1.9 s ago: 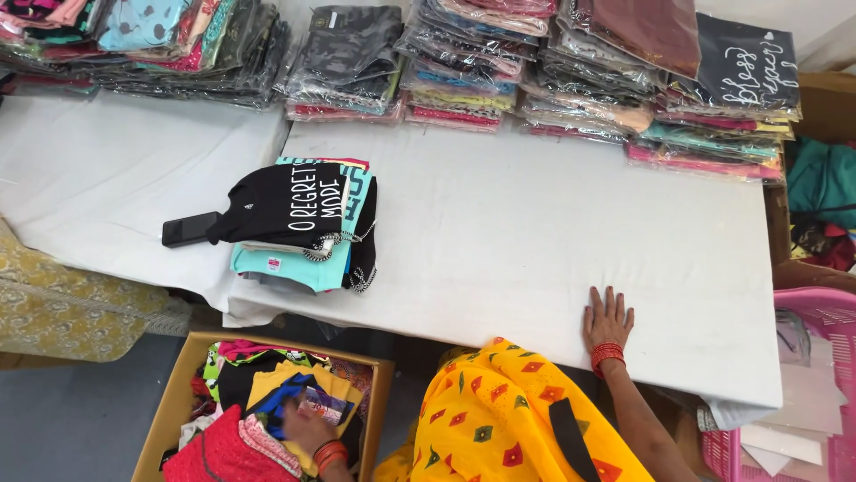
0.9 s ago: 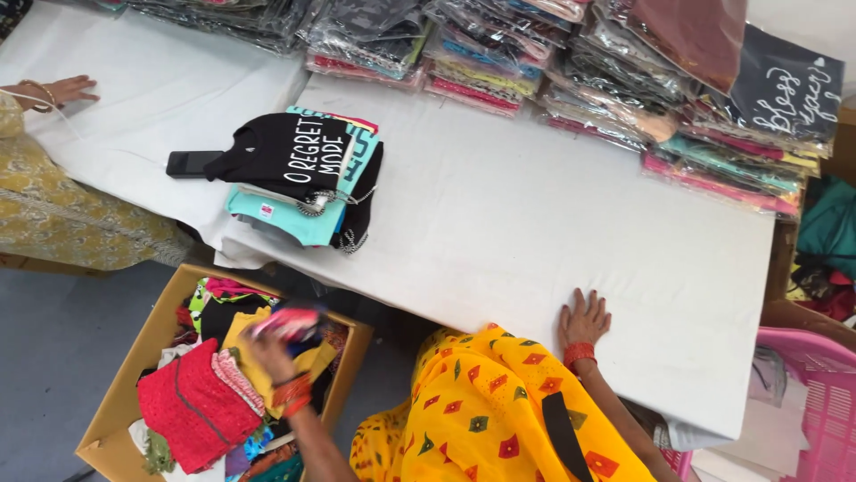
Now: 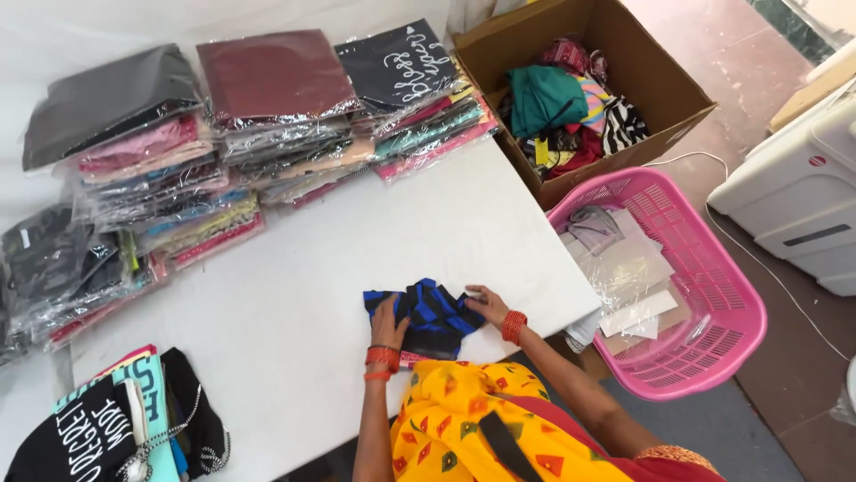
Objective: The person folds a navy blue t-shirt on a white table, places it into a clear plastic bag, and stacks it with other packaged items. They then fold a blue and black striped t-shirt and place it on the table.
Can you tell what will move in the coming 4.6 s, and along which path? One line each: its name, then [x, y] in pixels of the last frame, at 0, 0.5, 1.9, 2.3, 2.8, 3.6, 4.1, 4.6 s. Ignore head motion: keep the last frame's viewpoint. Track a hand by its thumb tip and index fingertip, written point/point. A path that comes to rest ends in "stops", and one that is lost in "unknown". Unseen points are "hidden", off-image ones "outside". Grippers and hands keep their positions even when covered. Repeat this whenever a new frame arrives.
blue and black striped t-shirt: [431, 319] [434, 305] [379, 258] [375, 260] [372, 258] [365, 253] [342, 179] [400, 267]
left hand: [408, 320]/[401, 300] [396, 312]/[390, 302] [359, 340]/[341, 322] [339, 335]/[330, 317] [345, 341]/[331, 325] [335, 334]/[331, 319] [267, 267]/[258, 256] [336, 359]/[342, 342]
right hand: [468, 296]/[465, 284] [487, 261]/[481, 255] [463, 240]/[466, 232] [416, 227]/[416, 204] [395, 226]/[401, 201] [391, 217]/[400, 207] [438, 112]/[437, 101] [506, 268]/[500, 261]

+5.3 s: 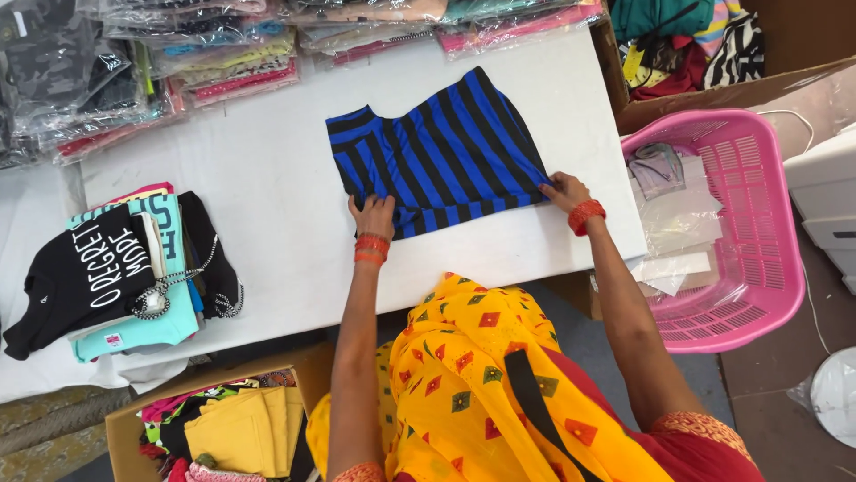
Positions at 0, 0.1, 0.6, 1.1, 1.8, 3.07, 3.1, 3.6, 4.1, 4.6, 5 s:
blue and black striped t-shirt: [439, 158] [439, 164] [442, 190] [445, 206] [447, 206] [460, 211] stops
left hand: [382, 217]/[390, 208] [382, 234]/[390, 230] [376, 296]/[379, 293] [388, 312]/[391, 305] [403, 288]/[386, 264] [402, 167]/[385, 143] [403, 168]/[386, 145] [453, 197]/[436, 171] [397, 212]/[378, 190] [406, 275]/[387, 250] [391, 294]/[363, 292]
right hand: [541, 189]/[547, 190] [548, 199]/[552, 200] [548, 236]/[552, 236] [545, 262]/[554, 256] [518, 231]/[531, 201] [502, 147]/[510, 116] [502, 147]/[510, 116] [455, 191]/[451, 161] [521, 171]/[541, 142] [528, 236]/[537, 206] [531, 266]/[533, 237]

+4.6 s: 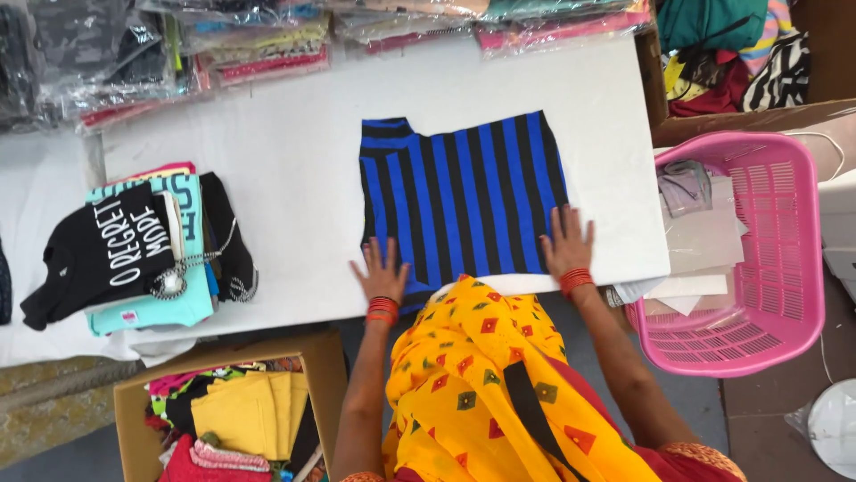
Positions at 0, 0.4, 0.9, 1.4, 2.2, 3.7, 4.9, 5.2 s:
blue and black striped t-shirt: [464, 201] [464, 201] [459, 203] [458, 195] [460, 179] [458, 184] [480, 197] [481, 203]
left hand: [410, 264]/[392, 237] [393, 282]/[364, 277] [379, 286]/[371, 290] [372, 270]/[377, 267] [349, 233]/[351, 227] [369, 247]/[359, 238] [380, 163]/[389, 129] [382, 160]/[393, 148]
right hand: [537, 237]/[550, 206] [538, 268]/[543, 238] [546, 275]/[548, 261] [559, 257]/[552, 248] [546, 203]/[560, 181] [553, 212]/[566, 192] [541, 139]/[534, 112] [537, 142]/[534, 125]

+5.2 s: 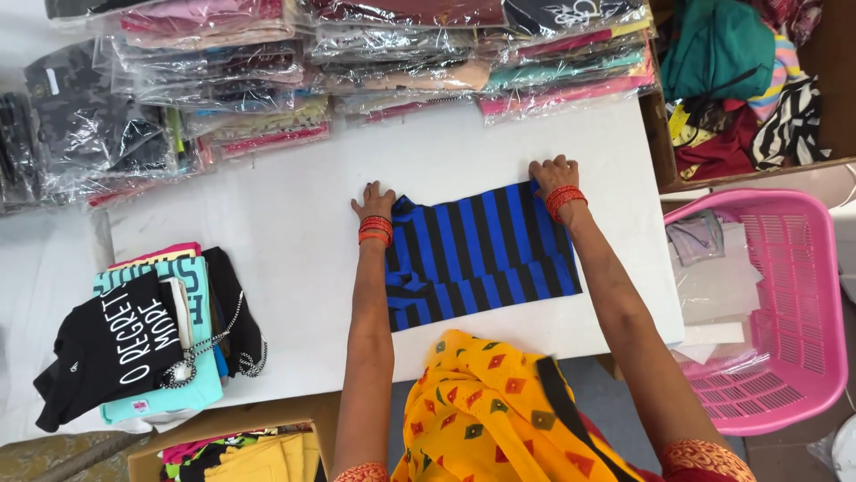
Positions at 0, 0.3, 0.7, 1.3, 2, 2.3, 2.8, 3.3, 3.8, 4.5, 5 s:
blue and black striped t-shirt: [481, 254] [476, 249] [466, 257] [457, 253] [461, 262] [461, 262] [465, 262] [461, 260] [439, 261] [427, 265] [414, 269]
left hand: [380, 211]/[391, 199] [379, 212]/[385, 198] [378, 242]/[389, 237] [373, 270]/[381, 260] [429, 257]/[412, 231] [407, 252]/[388, 228] [408, 248]/[384, 226] [470, 254]/[464, 235] [430, 268]/[449, 254] [350, 338]/[373, 328] [404, 289]/[393, 265]
right hand: [537, 191]/[533, 174] [539, 182]/[537, 176] [545, 218]/[542, 212] [545, 230]/[540, 224] [467, 257]/[472, 224] [527, 224]/[542, 195] [537, 224]/[572, 210] [534, 230]/[557, 232] [467, 223]/[481, 214] [386, 266]/[401, 248] [431, 279]/[432, 249]

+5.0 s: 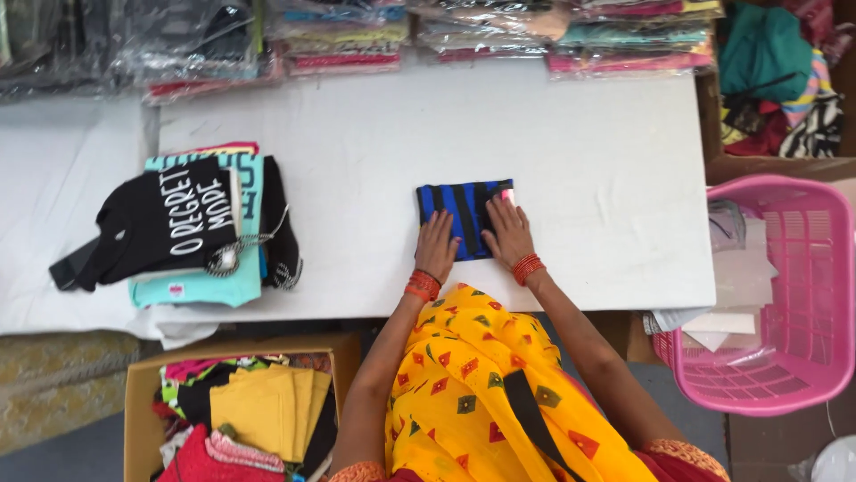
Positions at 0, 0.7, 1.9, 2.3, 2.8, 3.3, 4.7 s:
blue and black striped t-shirt: [465, 220] [465, 216] [488, 216] stops
left hand: [454, 238]/[445, 215] [426, 190]/[421, 170] [433, 252]/[446, 240] [432, 249]/[429, 245] [444, 252]/[435, 251] [443, 248]/[431, 231] [461, 220]/[415, 213]
right hand: [482, 231]/[488, 201] [511, 225]/[520, 200] [544, 243]/[531, 234] [516, 233]/[519, 207] [505, 242]/[513, 209] [502, 241]/[511, 208] [531, 250]/[542, 221]

